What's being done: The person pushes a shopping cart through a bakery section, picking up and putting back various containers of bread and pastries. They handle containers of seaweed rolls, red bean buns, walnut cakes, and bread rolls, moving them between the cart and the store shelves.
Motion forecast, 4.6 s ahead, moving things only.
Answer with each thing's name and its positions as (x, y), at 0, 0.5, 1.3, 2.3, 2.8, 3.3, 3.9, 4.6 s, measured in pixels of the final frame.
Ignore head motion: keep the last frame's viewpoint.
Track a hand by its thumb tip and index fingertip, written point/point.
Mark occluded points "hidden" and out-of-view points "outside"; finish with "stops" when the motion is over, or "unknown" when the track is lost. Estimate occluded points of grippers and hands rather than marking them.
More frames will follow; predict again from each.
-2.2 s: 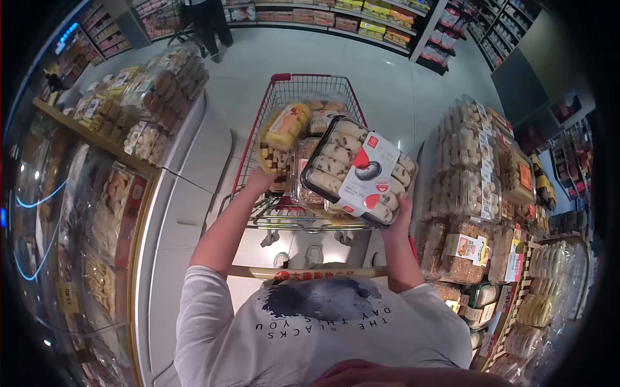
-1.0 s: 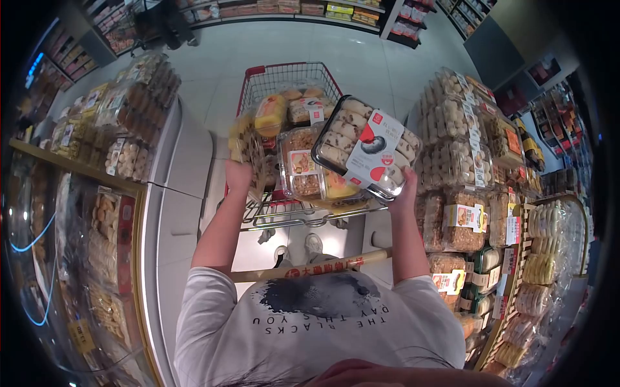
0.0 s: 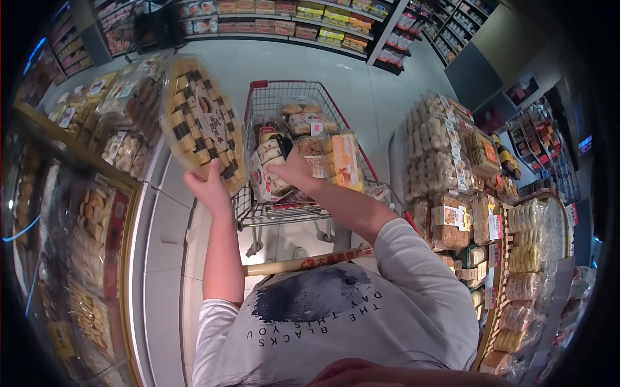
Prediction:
octagonal container of seaweed rolls: (203, 124) (241, 114) (368, 192) (453, 279) (461, 319) (455, 312) (421, 239) (375, 154)
black tray of red bean buns: (273, 166) hidden hidden hidden hidden hidden (323, 204) (273, 180)
left hand: (213, 161)/(200, 164) (227, 162)/(221, 148) (302, 207)/(312, 182) (418, 272)/(418, 251) (453, 294)/(456, 274) (448, 287)/(449, 271) (345, 204)/(344, 200) (288, 204)/(273, 202)
right hand: (272, 170)/(296, 149) (267, 186)/(276, 163) (422, 212)/(403, 190) (460, 304)/(458, 293) (448, 348)/(452, 338) (441, 338)/(445, 328) (440, 273)/(436, 257) (402, 180)/(397, 178)

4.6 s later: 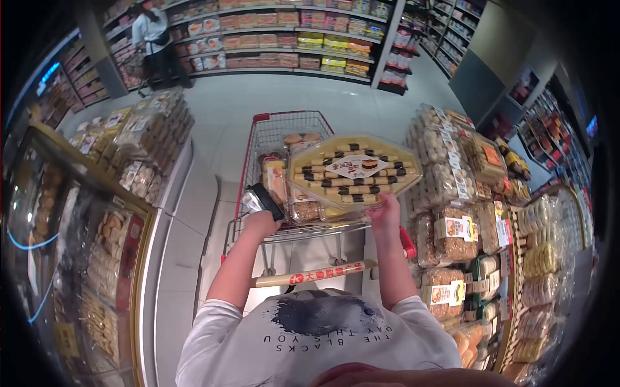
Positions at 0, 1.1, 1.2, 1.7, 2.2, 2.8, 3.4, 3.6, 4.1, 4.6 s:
red wire shopping cart: (300, 184) (285, 164) (281, 161) (272, 139) (264, 118) (253, 97) (242, 85) (237, 81) (225, 77) (205, 77)
octagonal container of seaweed rolls: (355, 171) (318, 115) (313, 112) (296, 86) (279, 65) (268, 45) (257, 33) (251, 31) (237, 29) (213, 34)
black tray of red bean buns: (263, 202) (268, 171) (266, 165) (253, 137) (248, 105) (244, 80) (236, 64) (234, 62) (225, 57) (204, 57)
left hand: (279, 223)/(268, 223) (281, 192)/(275, 199) (279, 187)/(273, 192) (268, 152)/(263, 158) (261, 117)/(256, 124) (255, 89)/(252, 95) (246, 71)/(244, 76) (243, 67)/(240, 72) (234, 61)/(232, 66) (213, 60)/(212, 64)
right hand: (384, 193)/(379, 192) (347, 124)/(340, 122) (342, 121)/(337, 119) (322, 89)/(318, 88) (300, 66)/(297, 64) (285, 45)/(282, 44) (270, 32)/(268, 31) (264, 29)/(261, 28) (248, 26)/(246, 26) (223, 29)/(221, 30)

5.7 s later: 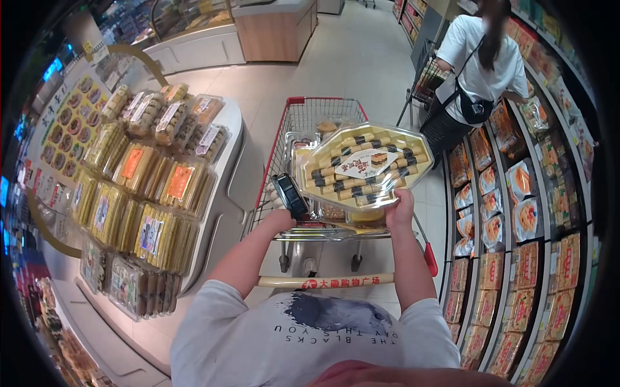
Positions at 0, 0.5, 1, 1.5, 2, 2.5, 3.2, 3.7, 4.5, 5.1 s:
red wire shopping cart: (327, 176) (317, 115) (313, 77) (297, 52) (284, 39) (263, 29) (232, 15) (210, 19) (182, 29) (165, 32)
octagonal container of seaweed rolls: (365, 165) (346, 93) (322, 54) (310, 33) (287, 17) (265, 12) (235, 11) (212, 16) (186, 25) (165, 31)
black tray of red bean buns: (289, 195) (287, 134) (282, 93) (280, 66) (274, 55) (213, 112) (187, 145) stops
left hand: (294, 222)/(286, 221) (293, 153)/(286, 156) (294, 108)/(292, 108) (286, 73)/(281, 78) (274, 55)/(270, 59) (258, 40)/(257, 44) (227, 24)/(225, 24) (205, 25)/(205, 28) (181, 34)/(182, 36) (160, 41)/(160, 43)
right hand: (398, 188)/(397, 182) (375, 104)/(375, 101) (346, 58)/(343, 56) (331, 34)/(327, 33) (305, 17)/(302, 17) (279, 11)/(277, 11) (246, 8)/(244, 8) (223, 13)/(220, 13) (195, 20)/(193, 21) (172, 26)/(171, 27)

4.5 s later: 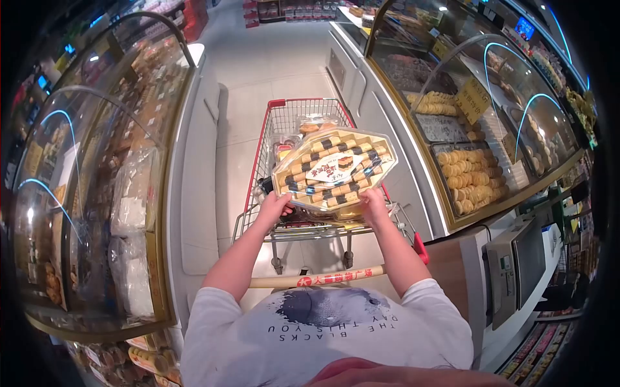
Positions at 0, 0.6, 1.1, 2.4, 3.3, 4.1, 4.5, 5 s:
red wire shopping cart: (310, 174) (304, 105) (292, 71) (260, 28) (238, 18) (220, 14) (209, 15) (197, 17)
octagonal container of seaweed rolls: (334, 168) (308, 78) (297, 48) (263, 8) (239, 1) outside (208, 2) (194, 5)
left hand: (289, 193)/(290, 197) (268, 111)/(268, 113) (268, 75)/(269, 78) (250, 26)/(250, 30) (230, 16)/(230, 19) (209, 10)/(210, 12) (199, 11)/(201, 13) (186, 12)/(187, 14)
right hand: (363, 194)/(361, 182) (325, 104)/(324, 99) (313, 64)/(312, 62) (275, 16)/(275, 17) (249, 6)/(249, 5) (230, 3)/(229, 3) (218, 4)/(217, 6) (207, 9)/(205, 11)

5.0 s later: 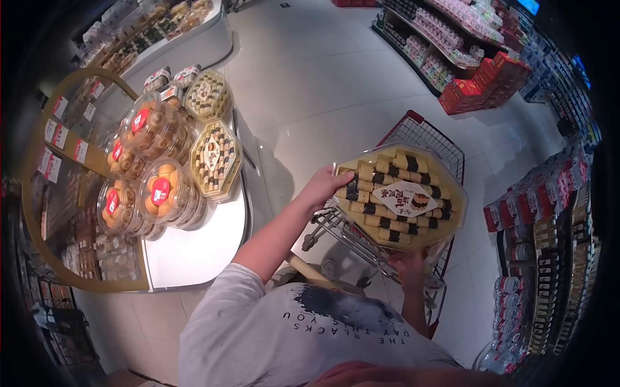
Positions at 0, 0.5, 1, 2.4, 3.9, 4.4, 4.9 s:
red wire shopping cart: (402, 193) (384, 175) (384, 175) (384, 175) (422, 172) (400, 125) (361, 74)
octagonal container of seaweed rolls: (400, 198) (240, 144) (226, 162) (217, 157) (199, 167) stops
left hand: (352, 172)/(354, 173) (210, 179)/(210, 176) (191, 200)/(193, 194) (207, 188)/(213, 193) (335, 206)/(344, 189) (334, 165)/(335, 153) (313, 111)/(311, 102)
right hand: (396, 258)/(401, 243) (392, 238)/(392, 227) (245, 148)/(262, 131) (258, 155)/(265, 144) (461, 246)/(464, 250) (458, 184)/(463, 186) (431, 117)/(437, 121)

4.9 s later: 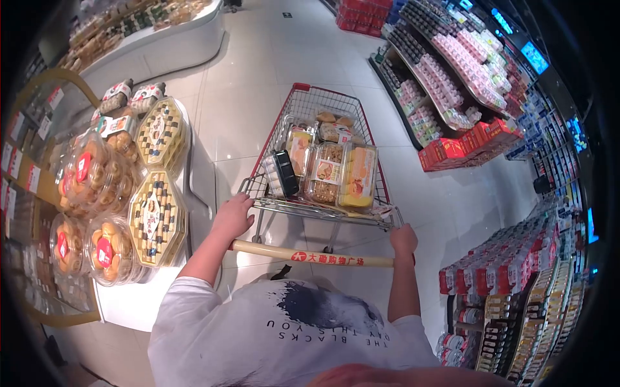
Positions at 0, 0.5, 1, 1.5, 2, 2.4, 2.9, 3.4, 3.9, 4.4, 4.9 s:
red wire shopping cart: (325, 164) (301, 103) (269, 69) (248, 56) (230, 41) (214, 35) (189, 19) stops
black tray of red bean buns: (281, 174) (281, 174) (281, 174) (229, 109) (209, 106) (191, 88) (197, 72) (189, 79) (168, 95) (180, 86) (178, 113)
left hand: (251, 216)/(251, 203) (244, 151)/(243, 142) (226, 110)/(224, 106) (224, 71)/(219, 76) (209, 66)/(202, 72) (188, 51)/(187, 54) (178, 41)/(173, 39) (182, 34)/(161, 32) (177, 33)/(177, 27) (171, 32)/(170, 40) (169, 55)/(169, 57)
right hand: (396, 229)/(403, 232) (372, 150)/(378, 151) (336, 98)/(340, 97) (306, 65)/(309, 65) (280, 47)/(281, 46) (259, 37)/(262, 36) (209, 24)/(208, 26) (187, 35)/(179, 31) (176, 22)/(171, 30) (184, 14)/(172, 22) (184, 33)/(179, 39)

